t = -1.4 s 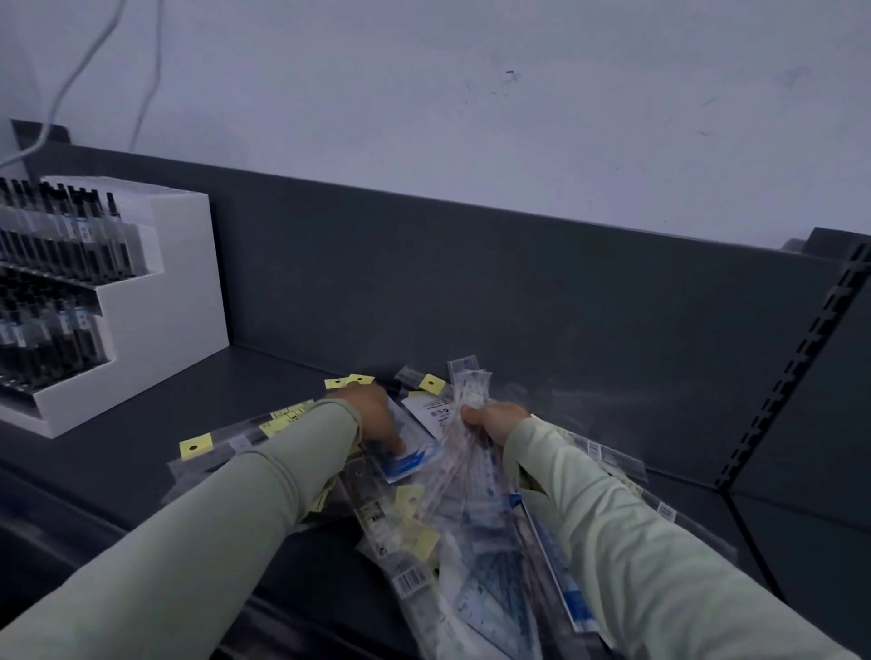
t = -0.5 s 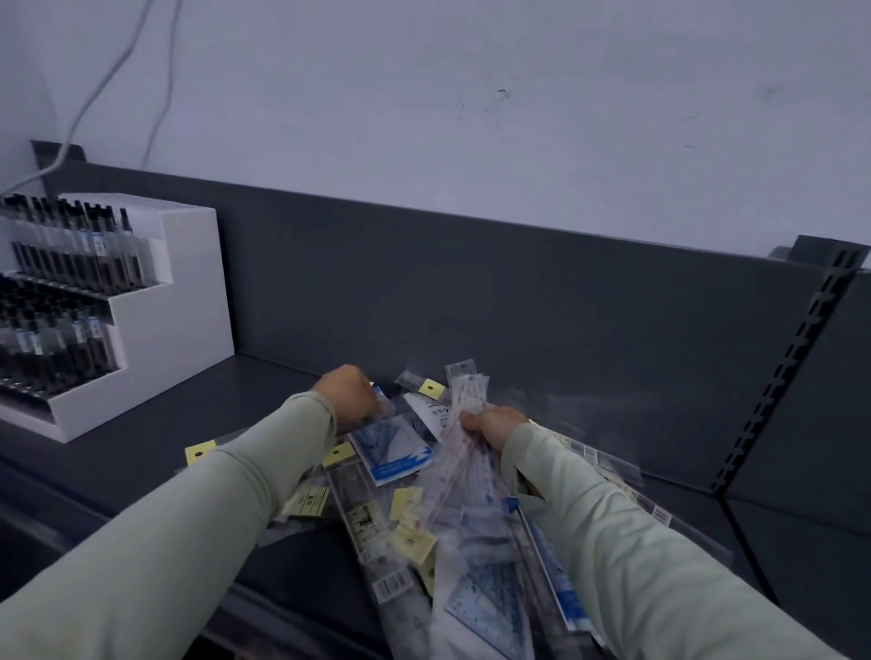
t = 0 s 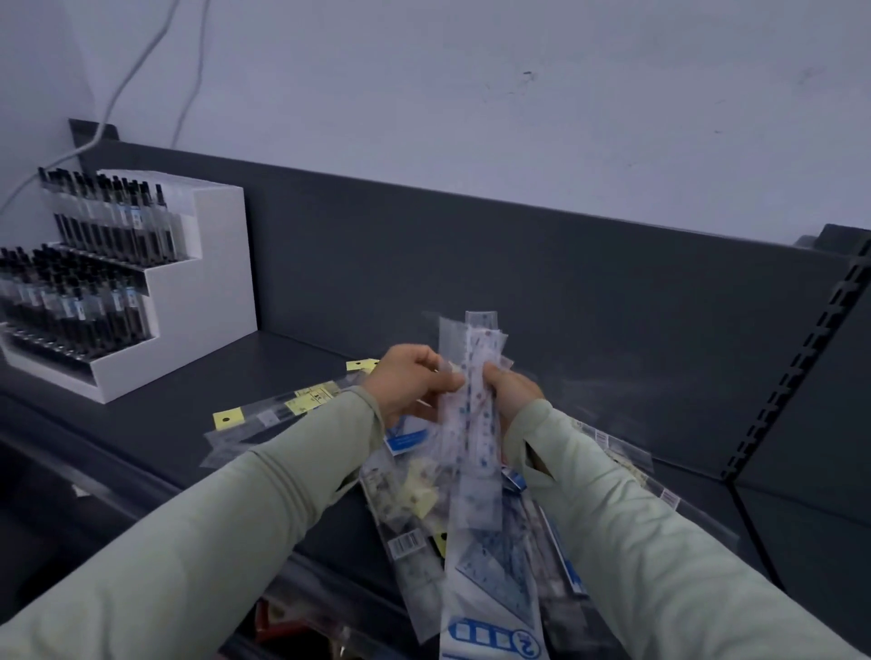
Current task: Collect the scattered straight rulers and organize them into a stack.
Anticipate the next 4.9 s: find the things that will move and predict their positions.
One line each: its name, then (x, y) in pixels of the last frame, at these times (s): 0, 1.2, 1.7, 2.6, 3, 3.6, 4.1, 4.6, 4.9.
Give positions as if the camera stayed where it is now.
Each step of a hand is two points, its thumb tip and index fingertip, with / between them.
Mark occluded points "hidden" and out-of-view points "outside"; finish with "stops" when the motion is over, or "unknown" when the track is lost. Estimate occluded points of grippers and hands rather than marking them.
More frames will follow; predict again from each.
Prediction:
bundle of clear-sleeved straight rulers: (474, 415) (619, 604) (630, 629) (638, 541) (617, 519) (644, 536) (691, 587) (706, 589) (706, 590)
clear-sleeved straight ruler: hidden hidden hidden (595, 429) (597, 482) hidden hidden hidden hidden
blue-and-white triangle ruler pack: hidden (586, 516) (586, 516) (586, 516) (586, 516) (586, 516) (609, 532) (617, 416) (543, 466)
left hand: (464, 383)/(449, 378) (552, 603)/(545, 506) (522, 470)/(541, 475) (597, 370)/(564, 412) (616, 405)/(580, 433) (596, 386)/(586, 447) (594, 569)/(591, 492) (590, 415)/(601, 407) (552, 492)/(562, 477)
right hand: (474, 363)/(473, 378) (597, 519)/(601, 508) (615, 544)/(618, 534) (638, 478)/(628, 453) (621, 455)/(600, 445) (630, 493)/(631, 464) (680, 543)/(677, 526) (691, 535)/(694, 523) (698, 540)/(697, 528)

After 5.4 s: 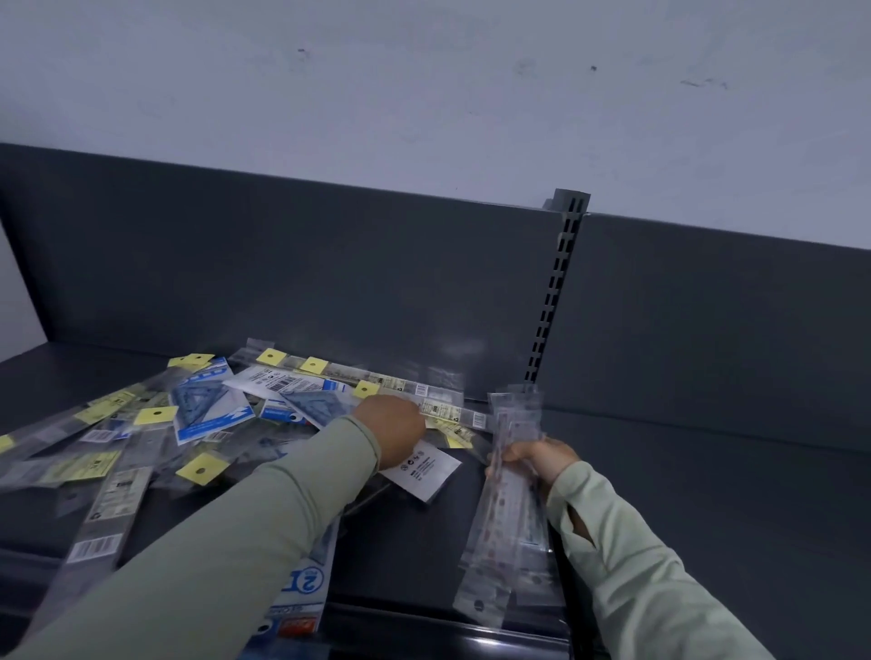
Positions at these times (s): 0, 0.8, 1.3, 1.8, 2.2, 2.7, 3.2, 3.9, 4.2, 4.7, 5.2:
bundle of clear-sleeved straight rulers: (510, 501) (523, 499) (516, 492) (537, 492) (533, 490) (534, 491) (509, 482) (484, 472) (476, 470) (481, 471) (489, 469)
bundle of yellow-tagged straight rulers: (433, 408) (433, 408) (437, 417) (459, 420) (459, 431) (455, 394) (434, 317) (349, 258) (401, 289) (411, 323) (404, 399)
left hand: (408, 430)/(410, 423) (401, 409)/(407, 405) (407, 420)/(435, 405) (436, 430)/(446, 413) (466, 440)/(431, 435) (452, 422)/(440, 407) (424, 346)/(423, 324) (356, 268)/(358, 242) (391, 307)/(404, 265) (385, 338)/(399, 330) (398, 414)/(377, 379)
right hand: (495, 463)/(495, 455) (510, 459)/(509, 448) (505, 454)/(502, 441) (532, 457)/(527, 443) (521, 454)/(517, 439) (529, 453)/(523, 437) (502, 442)/(497, 425) (472, 437)/(470, 420) (463, 437)/(461, 418) (469, 434)/(468, 422) (471, 432)/(474, 423)

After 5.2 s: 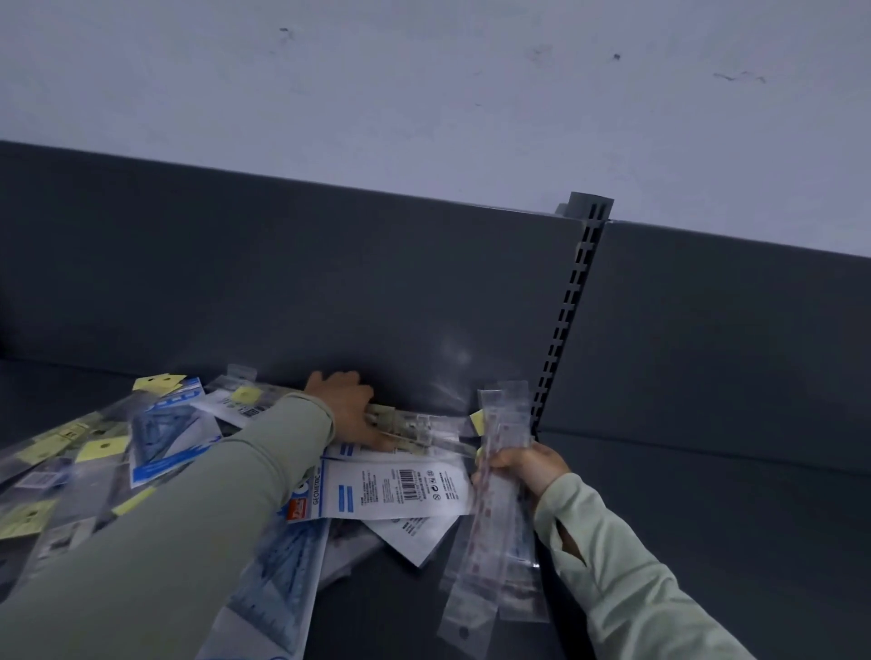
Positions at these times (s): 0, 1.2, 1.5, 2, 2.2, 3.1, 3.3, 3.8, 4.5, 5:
bundle of clear-sleeved straight rulers: (498, 509) (458, 504) (448, 504) (458, 492) (456, 487) (466, 462) (494, 443) (652, 492) outside outside
bundle of yellow-tagged straight rulers: (401, 429) (296, 298) (288, 345) (287, 371) (299, 369) (342, 326) (378, 320) (535, 405) (604, 518) (641, 483)
left hand: (395, 443)/(371, 401) (299, 305)/(290, 293) (289, 353)/(284, 343) (297, 372)/(295, 367) (303, 365)/(298, 360) (342, 324)/(322, 295) (378, 314)/(373, 288) (553, 388)/(562, 359) (665, 518)/(629, 458) outside/(869, 539)
right hand: (478, 467)/(480, 453) (440, 464)/(445, 443) (435, 466)/(437, 445) (447, 456)/(447, 439) (447, 456)/(447, 438) (452, 425)/(463, 407) (484, 404)/(497, 384) (633, 432)/(653, 419) (830, 504)/(816, 482) outside/(863, 489)

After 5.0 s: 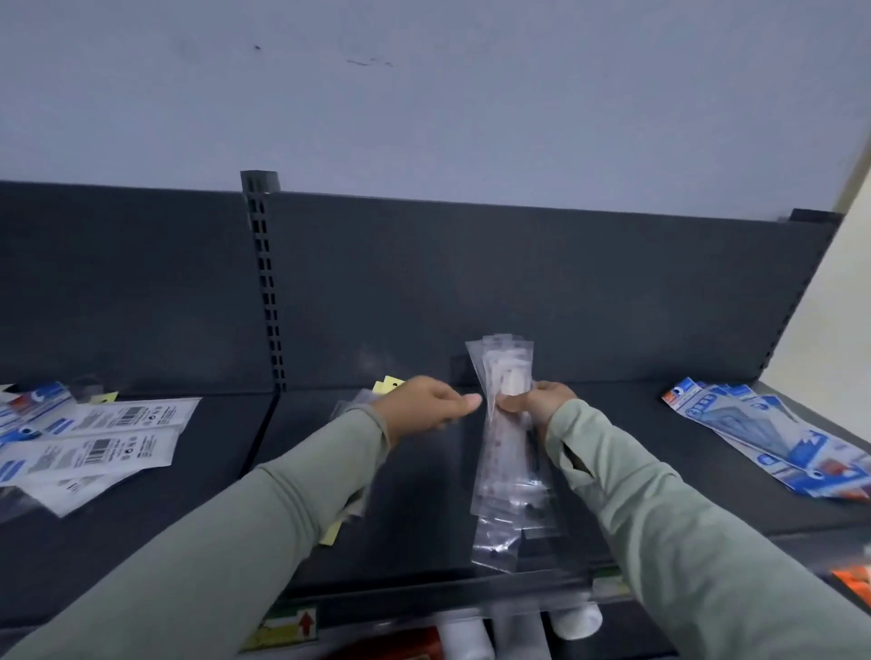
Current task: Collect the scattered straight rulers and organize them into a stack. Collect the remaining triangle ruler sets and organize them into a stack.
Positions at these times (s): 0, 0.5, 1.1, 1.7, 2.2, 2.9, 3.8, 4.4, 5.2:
bundle of clear-sleeved straight rulers: (508, 444) (631, 431) (630, 455) (623, 438) hidden hidden hidden hidden hidden
stack of blue-and-white triangle ruler packs: hidden hidden hidden hidden hidden (25, 456) (70, 402) (24, 380) (43, 406)
blue-and-white triangle ruler pack: outside outside outside outside outside outside outside outside (30, 417)
blue-and-white triangle ruler pack: (82, 456) (82, 456) (82, 456) (82, 456) (82, 456) (69, 445) (112, 404) (93, 346) hidden
left hand: (481, 401)/(463, 419) (606, 427)/(604, 417) (582, 448)/(563, 437) (437, 446)/(415, 423) (65, 526)/(42, 504) outside outside outside outside
right hand: (483, 396)/(510, 388) (621, 408)/(626, 401) (632, 439)/(619, 431) (510, 440)/(491, 404) (230, 512)/(214, 454) (27, 501)/(50, 450) (86, 408)/(99, 397) (43, 352)/(54, 374) (38, 395)/(50, 389)

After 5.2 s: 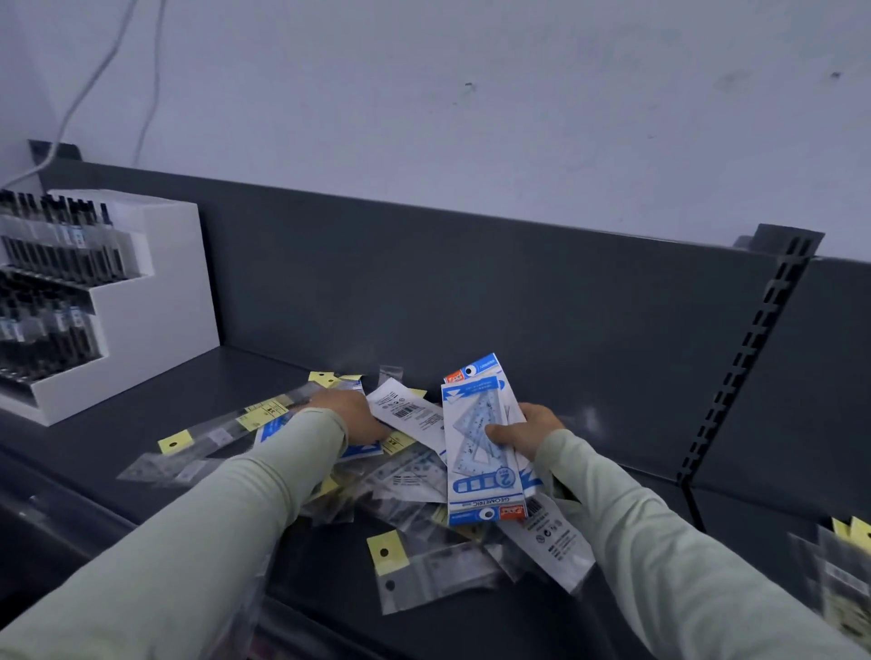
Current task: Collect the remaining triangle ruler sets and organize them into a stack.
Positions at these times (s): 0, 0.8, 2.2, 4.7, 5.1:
stack of blue-and-white triangle ruler packs: (486, 438) (495, 443) (547, 471) (601, 519) (576, 509)
left hand: (380, 422)/(367, 424) (443, 382)/(424, 371) (513, 410)/(521, 410) (539, 471)/(571, 484) (454, 445)/(458, 406)
right hand: (485, 426)/(490, 422) (501, 432)/(503, 429) (548, 449)/(551, 439) (590, 495)/(582, 496) (579, 487)/(576, 479)

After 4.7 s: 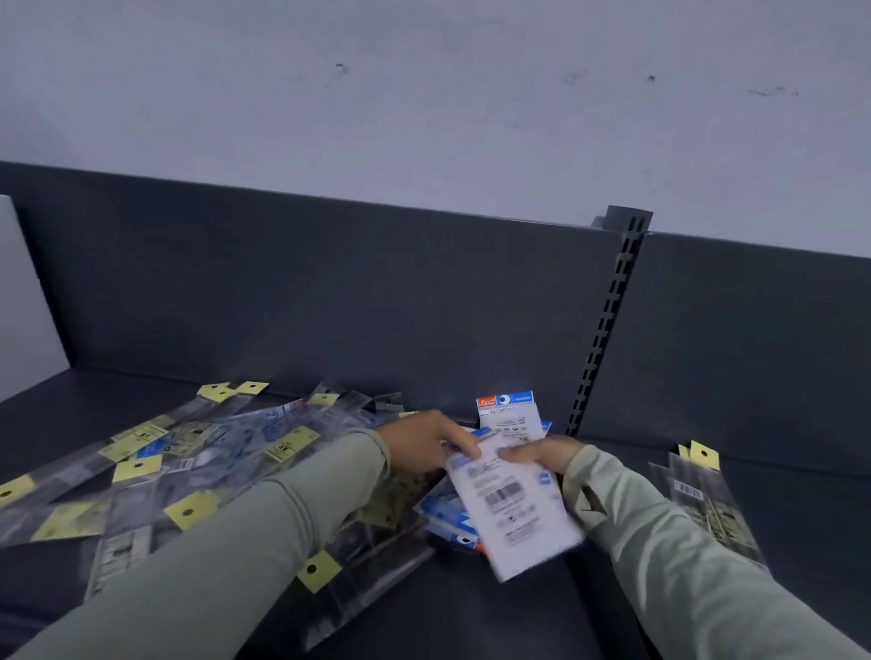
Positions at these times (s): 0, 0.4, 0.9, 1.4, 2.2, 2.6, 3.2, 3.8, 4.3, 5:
stack of blue-and-white triangle ruler packs: (504, 483) (482, 478) (466, 474) (464, 474) (460, 475) (460, 473) (472, 474) (479, 472) (464, 461) (451, 467)
blue-and-white triangle ruler pack: hidden (323, 470) (323, 470) (317, 463) (316, 472) (323, 466) (369, 392) (451, 443) (452, 438) (430, 459)
left hand: (445, 450)/(475, 456) (363, 439)/(364, 399) (344, 421)/(353, 407) (328, 414)/(321, 419) (330, 457)/(327, 438) (332, 465)/(337, 433) (349, 374)/(362, 389) (428, 436)/(444, 414) (444, 429)/(420, 434) (315, 402)/(321, 397)
right hand: (493, 463)/(486, 466) (483, 458)/(480, 451) (468, 453)/(465, 443) (464, 453)/(464, 445) (462, 454)/(460, 444) (464, 453)/(461, 442) (486, 459)/(486, 451) (521, 447)/(522, 447) (464, 413)/(463, 418) (455, 443)/(457, 436)

